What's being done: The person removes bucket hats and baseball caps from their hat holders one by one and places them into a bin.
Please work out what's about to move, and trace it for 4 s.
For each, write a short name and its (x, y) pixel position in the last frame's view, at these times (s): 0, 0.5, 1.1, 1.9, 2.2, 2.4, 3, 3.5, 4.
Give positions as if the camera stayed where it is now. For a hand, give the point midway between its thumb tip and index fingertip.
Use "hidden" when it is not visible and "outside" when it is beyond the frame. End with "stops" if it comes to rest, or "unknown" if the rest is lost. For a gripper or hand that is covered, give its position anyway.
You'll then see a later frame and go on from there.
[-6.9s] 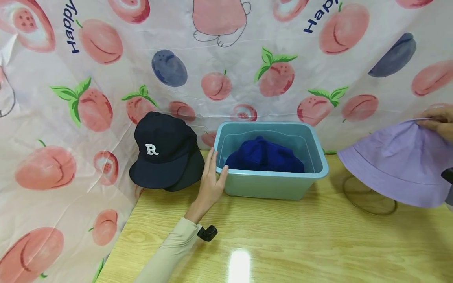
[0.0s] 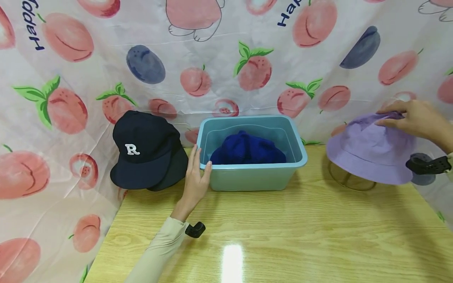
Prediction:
lavender bucket hat: (372, 149) (369, 149) (378, 142) (375, 130) (377, 128) (376, 126) (377, 125) (386, 115) (396, 105)
right hand: (379, 119) (378, 126) (396, 110) (388, 101) (389, 98) (386, 97) (390, 96) unknown

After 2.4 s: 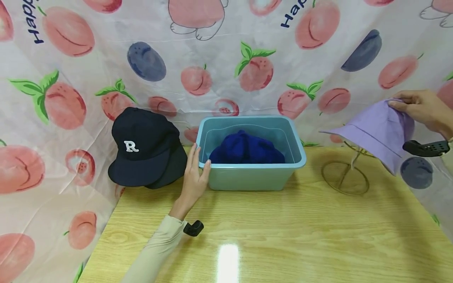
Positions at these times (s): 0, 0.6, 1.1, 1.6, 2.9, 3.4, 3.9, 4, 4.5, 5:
lavender bucket hat: (377, 132) (379, 131) (388, 121) (399, 111) hidden hidden (375, 96) (352, 97) (281, 109) (256, 127)

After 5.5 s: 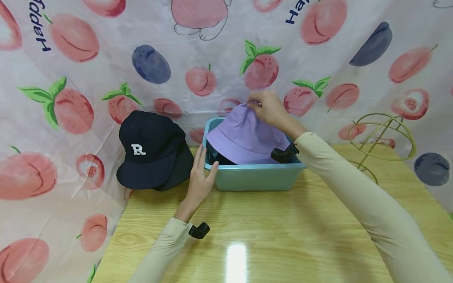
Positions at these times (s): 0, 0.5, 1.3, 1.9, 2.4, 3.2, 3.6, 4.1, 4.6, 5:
lavender bucket hat: (246, 138) (244, 148) (257, 144) stops
navy baseball cap with white R: (149, 150) (149, 150) (149, 150) (149, 150) (149, 150) (157, 149) (156, 147) (154, 141) (151, 135) (156, 132)
left hand: (212, 154) (213, 153) (180, 142) (154, 127) (147, 121) (155, 121) (153, 119) (147, 112) (140, 103) (146, 98)
right hand: (248, 105) (250, 128) (289, 149) (299, 151) stops

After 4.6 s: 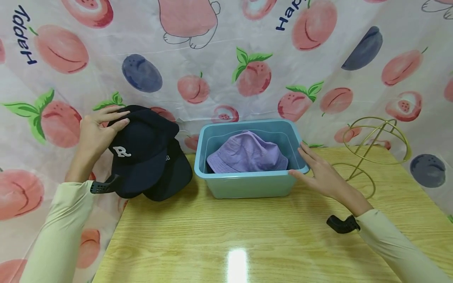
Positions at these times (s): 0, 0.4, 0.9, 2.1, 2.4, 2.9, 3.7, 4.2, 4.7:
navy baseball cap with white R: (141, 149) (145, 148) (153, 141) (216, 129) (228, 129) (243, 137) (254, 151) (253, 151) (249, 151)
left hand: (130, 114) (135, 109) (150, 98) (215, 96) (229, 100) (250, 109) (267, 130) (260, 132) (258, 138)

